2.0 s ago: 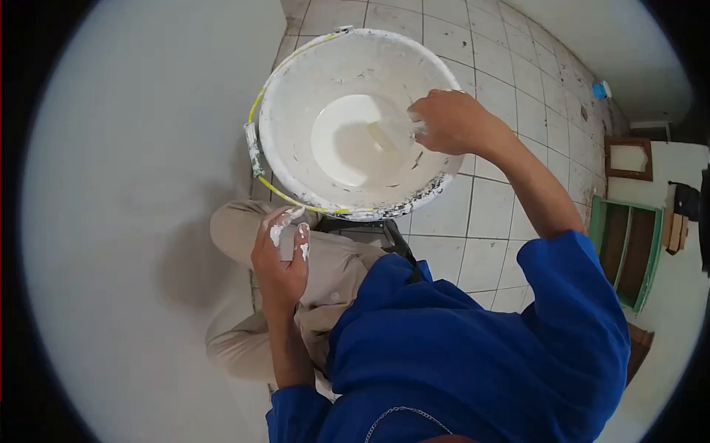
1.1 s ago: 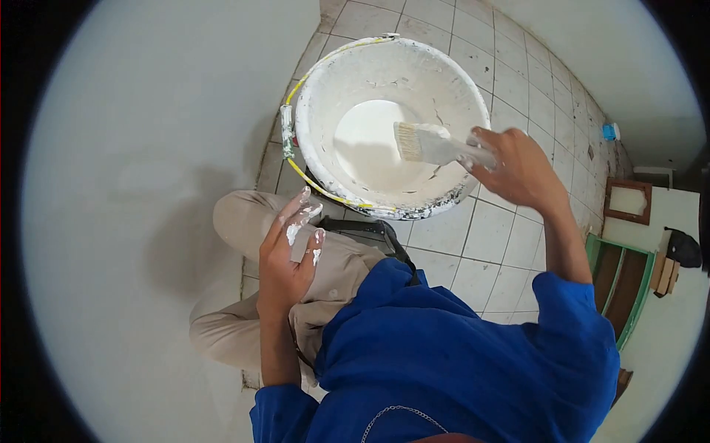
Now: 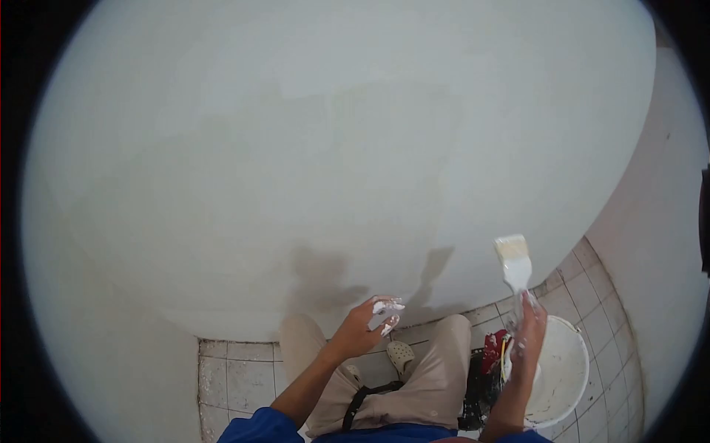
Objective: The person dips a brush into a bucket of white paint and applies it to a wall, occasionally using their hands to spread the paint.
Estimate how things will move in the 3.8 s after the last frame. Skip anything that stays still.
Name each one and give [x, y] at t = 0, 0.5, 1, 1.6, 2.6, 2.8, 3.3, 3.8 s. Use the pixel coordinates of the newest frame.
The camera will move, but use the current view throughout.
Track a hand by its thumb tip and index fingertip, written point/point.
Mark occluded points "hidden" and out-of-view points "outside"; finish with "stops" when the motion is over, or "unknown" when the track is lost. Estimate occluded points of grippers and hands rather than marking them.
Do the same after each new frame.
white paint brush: [517, 271] [466, 179] [491, 188] [462, 252] [484, 149] [444, 240] [505, 141] [475, 199]
left hand: [395, 320]/[400, 307] [353, 318]/[356, 306] [375, 318]/[379, 309] [383, 315]/[387, 305] stops
right hand: [527, 298]/[524, 297] [469, 206]/[460, 217] [498, 210]/[488, 228] [465, 264]/[463, 278] [492, 172]/[480, 196] [447, 256]/[442, 272] [509, 168]/[500, 194] [489, 210]/[487, 233]

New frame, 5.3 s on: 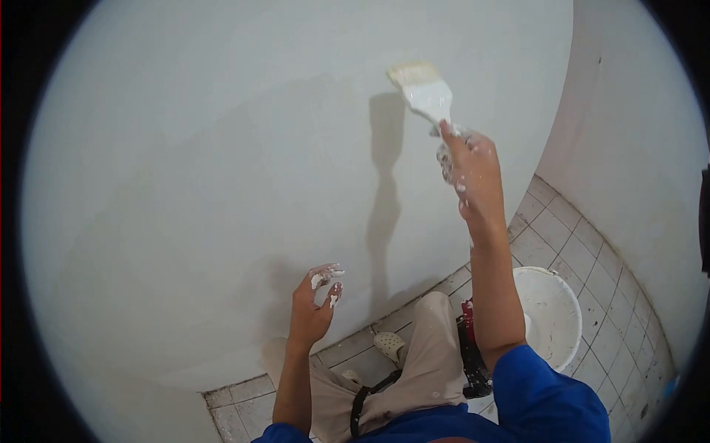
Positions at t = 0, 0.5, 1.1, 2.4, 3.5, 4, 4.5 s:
white paint brush: [428, 99] [407, 233] [406, 240] [389, 89] [420, 94] [423, 99] [408, 160]
left hand: [338, 284]/[336, 268] [340, 291]/[339, 276] [341, 294]/[341, 280] [343, 297]/[344, 286] [334, 304]/[334, 291] [340, 300]/[340, 288] [343, 300]/[344, 289]
right hand: [441, 124]/[432, 149] [417, 242]/[417, 254] [414, 247]/[413, 260] [413, 134]/[422, 140] [432, 143]/[438, 148] [439, 141]/[444, 145] [426, 195]/[429, 192]

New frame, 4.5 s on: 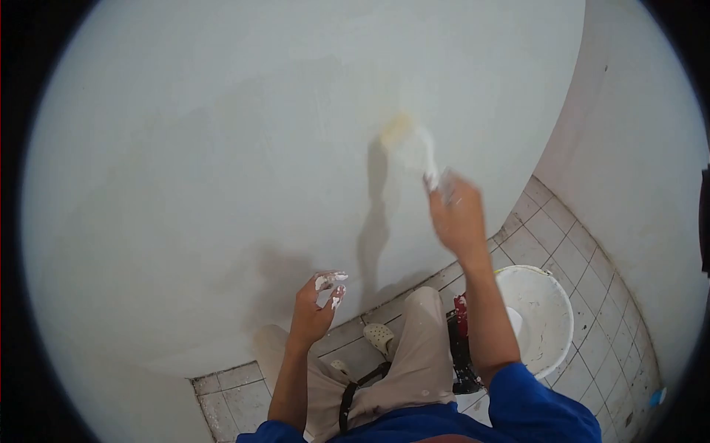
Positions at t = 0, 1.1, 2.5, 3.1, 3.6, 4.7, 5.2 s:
white paint brush: [415, 150] [356, 231] [534, 293] [505, 336] [506, 329] [543, 358] [562, 355]
paint bucket with yellow handle: [532, 320] [532, 320] [532, 320] [532, 320] [544, 287] [497, 310] [502, 314]
left hand: [340, 289]/[341, 278] [319, 298]/[320, 287] [449, 331]/[454, 308] [470, 344]/[475, 315] [470, 346]/[474, 315] [469, 347]/[469, 315] [469, 348]/[468, 317]
right hand: [431, 185]/[433, 183] [373, 244]/[367, 259] [545, 309]/[550, 306] [521, 338]/[519, 337] [521, 334]/[527, 335] [550, 383]/[557, 378] [558, 381]/[552, 383]

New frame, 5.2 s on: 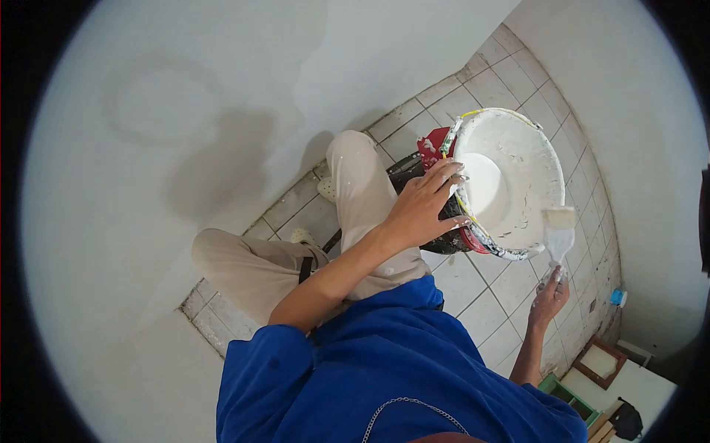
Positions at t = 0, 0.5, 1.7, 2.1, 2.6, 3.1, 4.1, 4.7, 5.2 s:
white paint brush: [559, 239] [547, 179] [314, 78] [317, 100] [321, 130] [317, 122] [328, 117] [318, 120] [326, 114]
left hand: [464, 222]/[461, 181] [441, 209]/[447, 180] [299, 166]/[295, 157] [295, 167]/[290, 159] [300, 168]/[296, 160] [301, 165]/[297, 156] [299, 172]/[294, 164] stops
right hand: [555, 269]/[547, 268] [547, 217]/[533, 203] [324, 96]/[323, 108] [327, 110]/[328, 120] [330, 140]/[332, 149] [324, 135]/[327, 147] [338, 130]/[338, 140] [327, 130]/[329, 139] [336, 129]/[338, 143]

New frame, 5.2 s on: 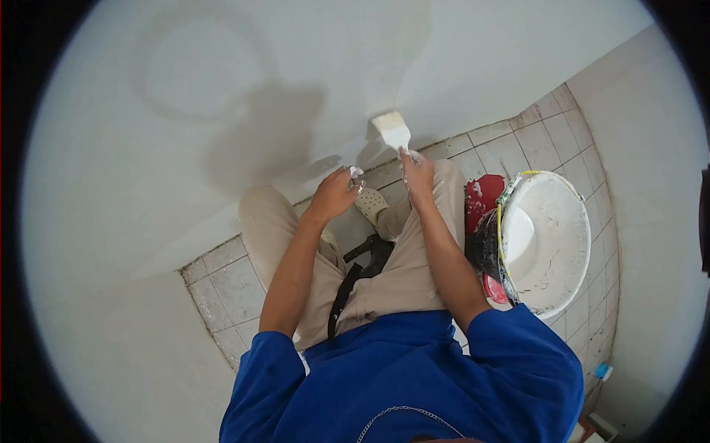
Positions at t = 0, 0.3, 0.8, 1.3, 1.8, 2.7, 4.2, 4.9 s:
white paint brush: [395, 134] [389, 132] [412, 118] [419, 129] [384, 131] [380, 153] [424, 70] [394, 115]
right hand: [401, 151]/[399, 164] [396, 147]/[393, 156] [416, 137]/[412, 148] [423, 140]/[420, 154] [389, 149]/[388, 159] [387, 150]/[387, 161] [432, 98]/[421, 103] [401, 132]/[398, 144]

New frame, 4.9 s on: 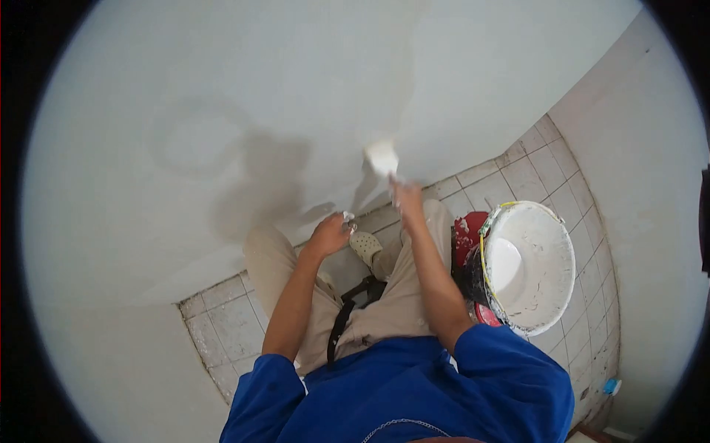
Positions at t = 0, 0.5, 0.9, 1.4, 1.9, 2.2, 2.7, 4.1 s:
white paint brush: [385, 162] [510, 217] [549, 286] [540, 289] [538, 289] [540, 291] [538, 291] hidden
paint bucket with yellow handle: [525, 268] [525, 268] [518, 267] [514, 262] [516, 261] [520, 258] [525, 251] [524, 253]
paint-spattered black and red stool: [464, 257] [464, 257] [451, 304] [451, 300] [451, 298] [453, 281] [458, 274] [468, 263]
left hand: [353, 229]/[349, 220] [401, 237]/[403, 227] [454, 265]/[463, 272] [469, 259]/[481, 263] [471, 274]/[478, 284] [473, 277]/[480, 282] [468, 277]/[471, 286] [406, 359]/[426, 324]
right hand: [391, 177]/[389, 187] [515, 250]/[503, 252] [547, 306]/[544, 307] [539, 312]/[542, 311] [535, 311]/[540, 310] [536, 310]/[543, 311] [535, 311]/[539, 310] [423, 292]/[396, 257]

